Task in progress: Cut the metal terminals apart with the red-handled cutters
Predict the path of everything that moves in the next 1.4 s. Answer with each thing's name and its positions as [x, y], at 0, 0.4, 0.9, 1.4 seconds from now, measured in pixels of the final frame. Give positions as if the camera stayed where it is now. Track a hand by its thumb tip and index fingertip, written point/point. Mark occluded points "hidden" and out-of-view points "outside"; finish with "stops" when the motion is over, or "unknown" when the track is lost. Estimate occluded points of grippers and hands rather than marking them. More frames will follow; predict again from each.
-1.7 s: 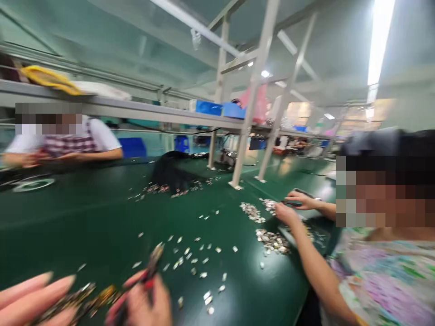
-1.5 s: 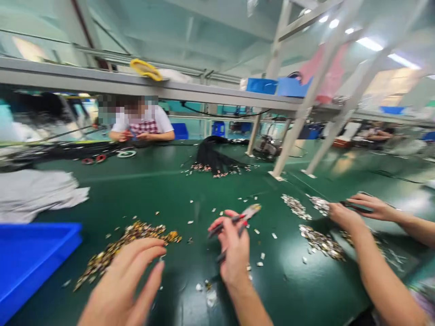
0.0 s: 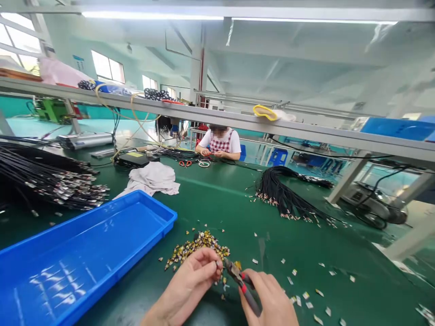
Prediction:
red-handled cutters: [243, 284] [240, 291] [239, 298] [239, 299]
left hand: [218, 265]/[216, 261] [218, 266]/[217, 262] [220, 271]/[219, 269] [220, 272]/[219, 270]
right hand: [245, 286]/[242, 275] [247, 295]/[242, 280] [246, 301]/[242, 285] [246, 303]/[242, 288]

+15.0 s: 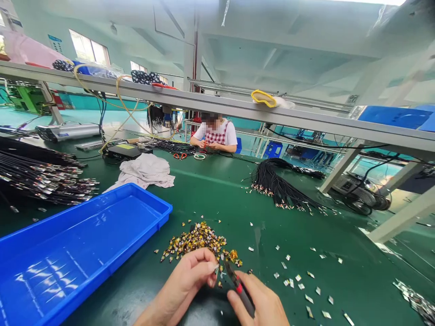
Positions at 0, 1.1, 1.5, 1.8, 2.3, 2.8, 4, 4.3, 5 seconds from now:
red-handled cutters: [238, 287] [230, 293] [227, 295] [235, 276] [250, 273] [248, 277] [228, 276] [227, 271] [234, 278]
small metal terminal: [217, 269] [215, 265] [215, 265] [213, 260] [230, 279] [231, 283] hidden hidden hidden
left hand: [218, 265]/[215, 272] [216, 263]/[214, 268] [216, 261]/[215, 267] [214, 256]/[213, 260] [235, 276]/[229, 280] [233, 282]/[230, 294] [246, 243]/[241, 245] [253, 243]/[254, 243] [234, 239]/[227, 239]

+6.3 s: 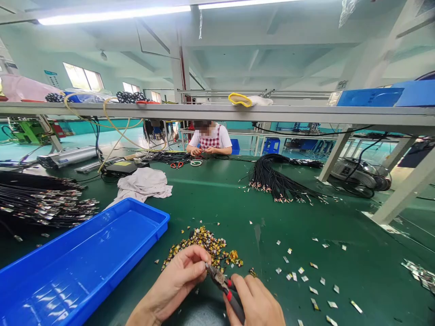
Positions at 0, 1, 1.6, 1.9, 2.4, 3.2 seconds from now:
red-handled cutters: [227, 289] [227, 291] [227, 292] [228, 295] [225, 300] [227, 296]
left hand: [209, 263]/[207, 265] [207, 265]/[206, 267] [207, 266]/[205, 269] [206, 268]/[206, 270] [207, 267]/[205, 272] [207, 272]/[204, 273]
right hand: [229, 292]/[230, 280] [225, 301]/[226, 278] [226, 303]/[226, 282] [225, 302]/[228, 279] [219, 309]/[222, 315] [223, 306]/[224, 281]

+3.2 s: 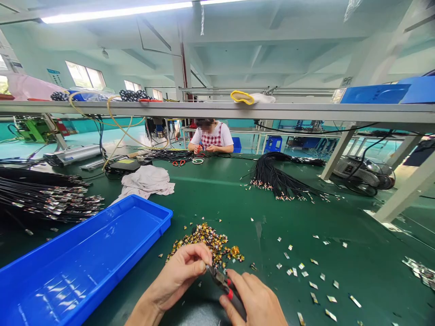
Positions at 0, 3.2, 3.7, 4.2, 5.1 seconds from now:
red-handled cutters: [228, 289] hidden [227, 295] [229, 276] [229, 285]
left hand: [210, 265]/[207, 266] [205, 248]/[203, 269] [210, 255]/[201, 276] [209, 251]/[204, 271] [211, 247]/[207, 266]

